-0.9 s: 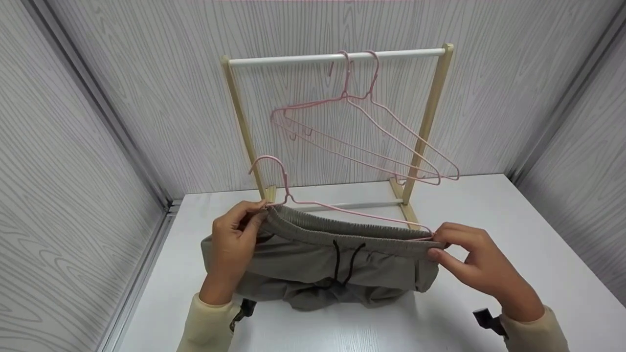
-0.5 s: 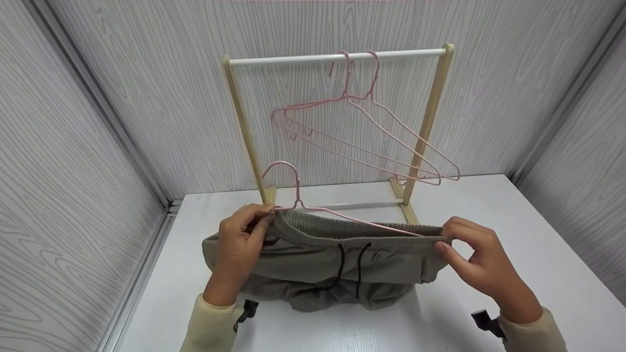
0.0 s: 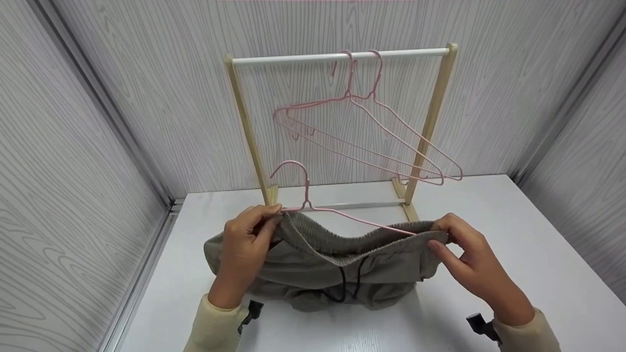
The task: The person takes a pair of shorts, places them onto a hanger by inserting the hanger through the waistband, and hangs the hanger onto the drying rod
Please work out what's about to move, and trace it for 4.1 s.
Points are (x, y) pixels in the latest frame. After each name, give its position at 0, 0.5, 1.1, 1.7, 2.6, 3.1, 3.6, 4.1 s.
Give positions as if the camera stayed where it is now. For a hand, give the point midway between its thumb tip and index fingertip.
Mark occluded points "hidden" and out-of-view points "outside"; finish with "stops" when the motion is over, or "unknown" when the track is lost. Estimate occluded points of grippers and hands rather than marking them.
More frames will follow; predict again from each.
gray-green drawstring shorts: (333, 268) (335, 273) (339, 278) (345, 280) (355, 281) (363, 279) stops
pink wire hanger: (308, 209) (315, 211) (329, 216) (344, 223) (364, 225) (377, 217) (387, 210) (387, 209)
left hand: (278, 209) (284, 211) (298, 216) (313, 222) (319, 226) (310, 221) (299, 217) (299, 218)
right hand: (426, 235) (421, 226) (400, 230) (386, 231) (387, 230) (400, 224) (410, 218) (410, 216)

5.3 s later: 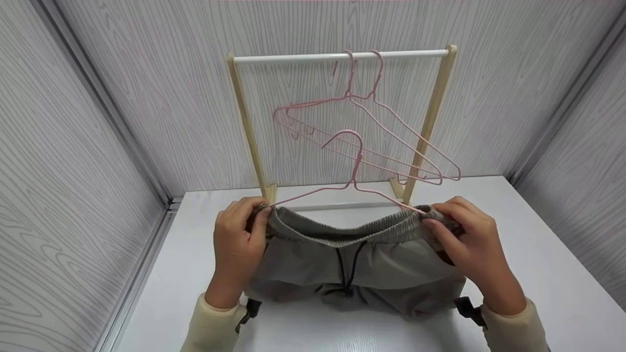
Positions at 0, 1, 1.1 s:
right hand: (422, 212) (440, 215) (440, 215)

